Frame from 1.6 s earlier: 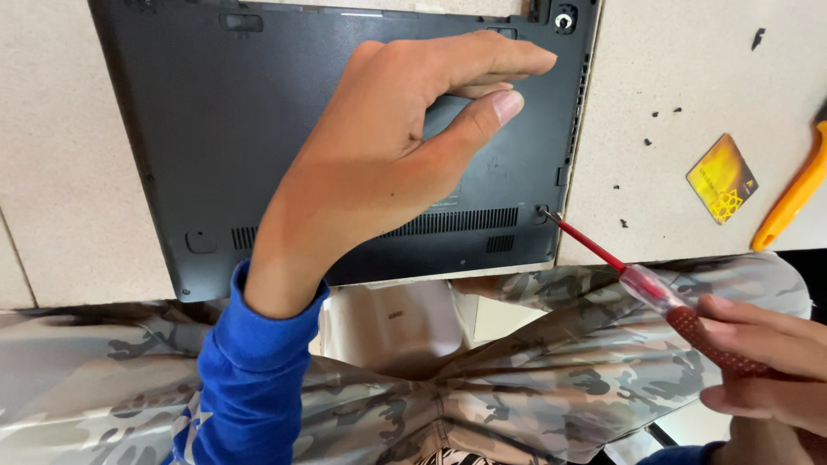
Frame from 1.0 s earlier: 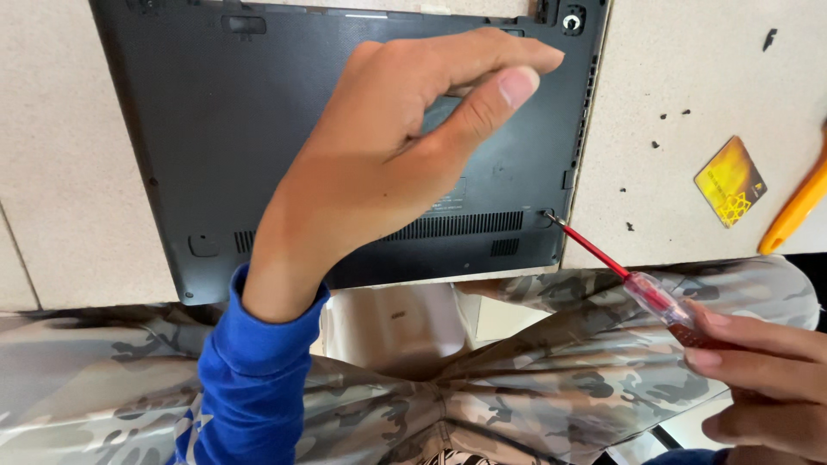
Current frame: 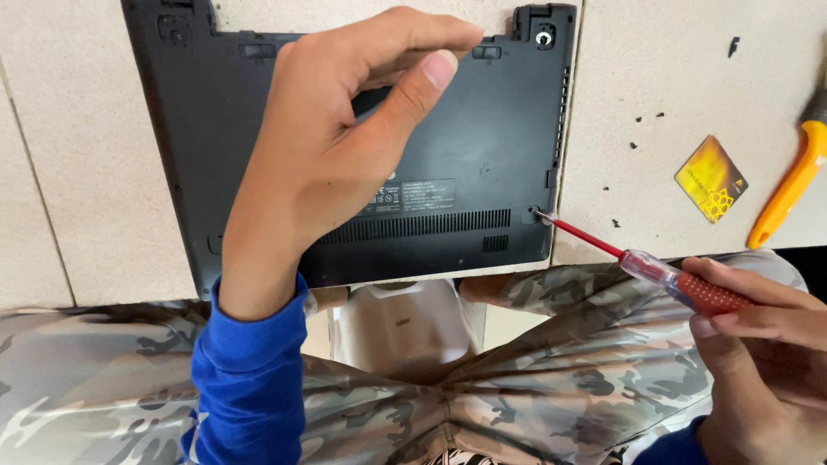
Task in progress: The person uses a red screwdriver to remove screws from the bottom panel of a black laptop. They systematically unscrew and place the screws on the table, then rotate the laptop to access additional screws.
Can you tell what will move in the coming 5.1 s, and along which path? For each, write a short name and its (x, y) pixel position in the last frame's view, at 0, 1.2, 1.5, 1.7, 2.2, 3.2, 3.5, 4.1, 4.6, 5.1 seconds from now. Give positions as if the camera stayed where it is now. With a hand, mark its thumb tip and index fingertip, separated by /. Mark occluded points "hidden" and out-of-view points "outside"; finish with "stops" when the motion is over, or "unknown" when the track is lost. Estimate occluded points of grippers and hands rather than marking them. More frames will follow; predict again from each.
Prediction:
red screwdriver: (653, 270) (720, 276) (612, 227) (516, 204) (444, 201) (432, 223) (418, 224) (459, 241) (484, 229) (472, 245)
left hand: (444, 60)/(483, 38) (553, 226)/(545, 232) (333, 145)/(342, 106) (294, 161)/(313, 101) (58, 134)/(30, 34) (172, 136)/(188, 82) (203, 132)/(185, 68) (270, 137)/(284, 134) (216, 130)/(226, 121) (269, 154)/(281, 144)
right hand: (698, 305)/(723, 324) (774, 323)/(778, 286) (678, 252)/(696, 194) (555, 220)/(597, 166) (470, 224)/(531, 165) (456, 250)/(509, 200) (395, 232)/(461, 228) (453, 242)/(524, 256) (482, 233)/(560, 239) (469, 248)/(536, 256)

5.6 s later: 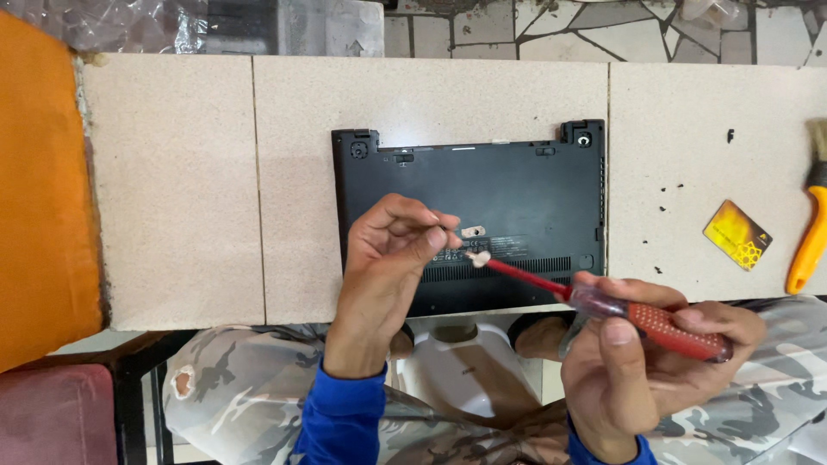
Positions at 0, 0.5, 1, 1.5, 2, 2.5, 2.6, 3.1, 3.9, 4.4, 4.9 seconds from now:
red screwdriver: (601, 305) (622, 294) (593, 304) (579, 307) (576, 308) (571, 305) (573, 307) (586, 312) (438, 262) (365, 251) (331, 242)
small black screw: (447, 230) (494, 256) (466, 261) (460, 258) (450, 267) (449, 268) (450, 267) (450, 276) (336, 271) (301, 263) hidden
left hand: (445, 237)/(433, 223) (489, 254)/(479, 242) (468, 268)/(461, 245) (462, 266)/(455, 245) (454, 276)/(445, 258) (451, 274)/(445, 263) (452, 274)/(448, 264) (457, 279)/(458, 272) (213, 225)/(236, 221) (214, 228)/(236, 227) (214, 230)/(242, 226)
right hand: (617, 318)/(690, 321) (642, 310)/(705, 298) (617, 320)/(676, 310) (598, 325)/(662, 329) (597, 325)/(659, 320) (592, 322)/(646, 319) (595, 326)/(651, 322) (613, 320)/(680, 316) (437, 262)/(489, 242) (355, 250)/(385, 230) (318, 245)/(322, 227)

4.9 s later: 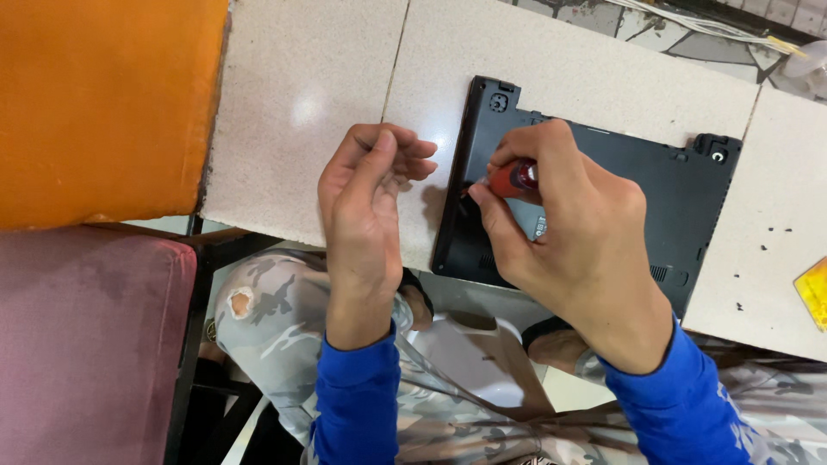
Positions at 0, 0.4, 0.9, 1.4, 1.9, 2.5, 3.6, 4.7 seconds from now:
red screwdriver: (507, 181) (512, 171) (509, 188) (499, 183) (504, 191) (502, 172) (497, 203) (652, 181)
left hand: (388, 136)/(410, 141) (463, 199)/(496, 160) (519, 202)/(523, 166) (493, 192)/(507, 169) (491, 201)/(512, 181) (485, 193)/(503, 192) (481, 206)/(496, 173) (445, 154)/(450, 114)
right hand: (483, 181)/(511, 162) (477, 167)/(531, 149) (525, 178)/(527, 174) (478, 199)/(494, 136) (483, 207)/(493, 156) (491, 197)/(491, 142) (473, 209)/(473, 171) (730, 157)/(749, 138)

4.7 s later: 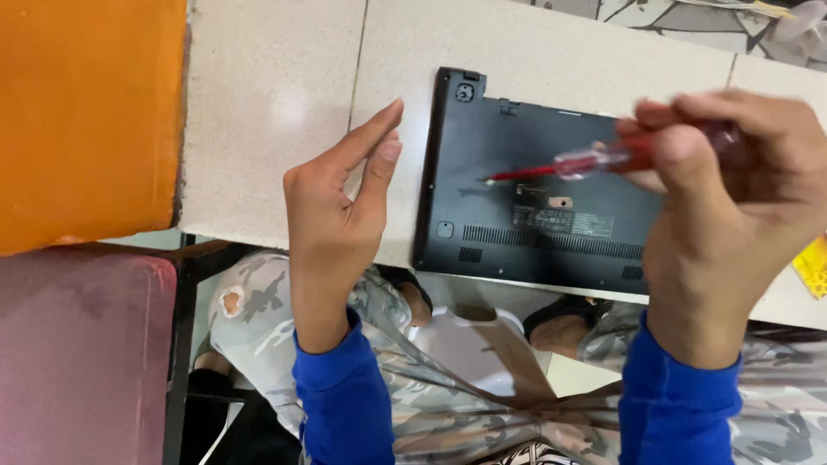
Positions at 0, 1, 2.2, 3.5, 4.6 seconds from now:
red screwdriver: (601, 159) (671, 322) (826, 342) outside (766, 389)
small black screw: (746, 218) (746, 218) hidden (788, 396) (793, 428)
left hand: (396, 149)/(401, 109) (663, 322)/(673, 318) (752, 211)/(767, 216) (785, 398)/(752, 373) (789, 427)/(777, 429)
right hand: (669, 128)/(690, 108) (723, 346)/(716, 293) outside outside (794, 394)/(771, 371)

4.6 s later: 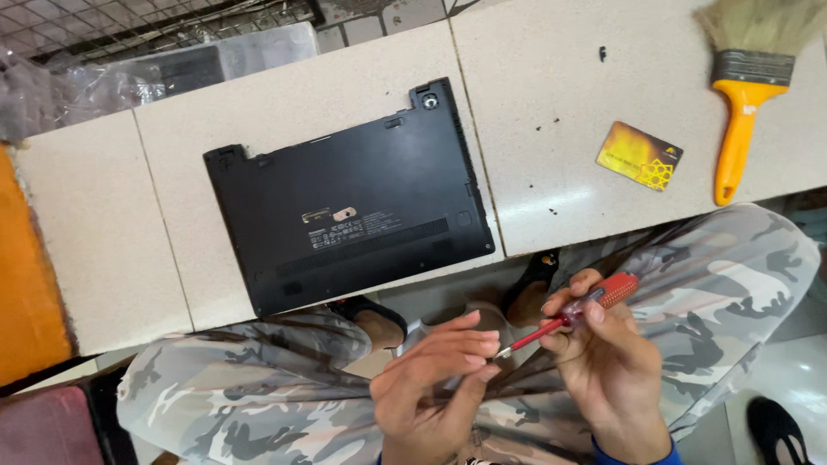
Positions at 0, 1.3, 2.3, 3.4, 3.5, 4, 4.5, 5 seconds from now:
red screwdriver: (571, 314) (553, 174) (504, 160) (491, 165) (492, 148) (506, 145) (506, 156) (555, 124)
small black screw: (492, 359) (459, 178) hidden hidden hidden hidden hidden hidden
left hand: (495, 359)/(478, 365) (357, 280)/(356, 277) (365, 270)/(367, 263) (497, 162)/(519, 102) (500, 152)/(513, 87) (512, 151)/(529, 119) (518, 164)/(533, 92) (436, 141)/(435, 100)
right hand: (589, 311)/(578, 293) (546, 164)/(566, 158) (468, 149)/(508, 162) (488, 171)/(475, 153) (495, 171)/(481, 160) (498, 152)/(502, 165) (502, 163)/(485, 141) (508, 132)/(545, 124)

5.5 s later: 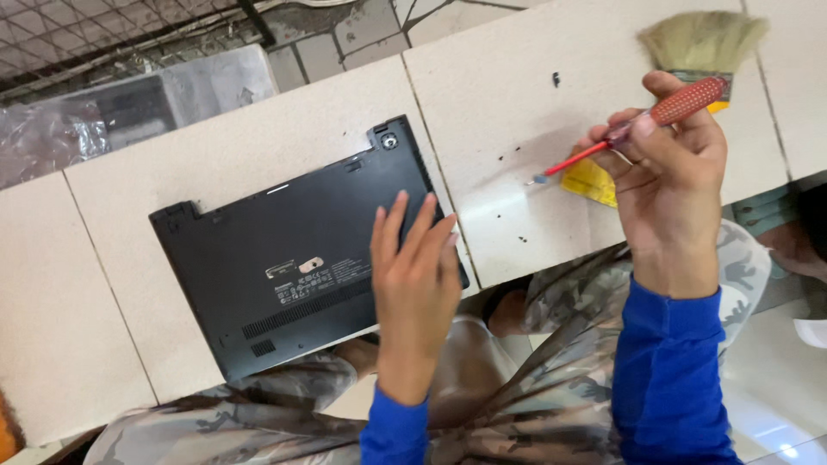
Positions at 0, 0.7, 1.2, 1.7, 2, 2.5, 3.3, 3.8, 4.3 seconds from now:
red screwdriver: (623, 134) (643, 134) (550, 176) (473, 229) (483, 222) (475, 245) (485, 357) (480, 352) (482, 345)
small black screw: (501, 158) hidden hidden hidden hidden hidden (363, 367) (364, 373) (372, 373)
left hand: (451, 237)/(452, 216) (478, 170)/(499, 170) (403, 342)/(410, 337) (370, 373)/(373, 351) (371, 392)/(377, 389) (343, 363)/(348, 351) (350, 378)/(356, 374) (353, 385)/(362, 375) (363, 384)/(364, 377)
right hand: (632, 122)/(645, 85) (657, 121)/(661, 89) (563, 162)/(561, 130) (476, 216)/(473, 188) (487, 209)/(485, 182) (479, 241)/(488, 202) (475, 375)/(512, 342) (477, 367)/(510, 332) (477, 356)/(508, 315)

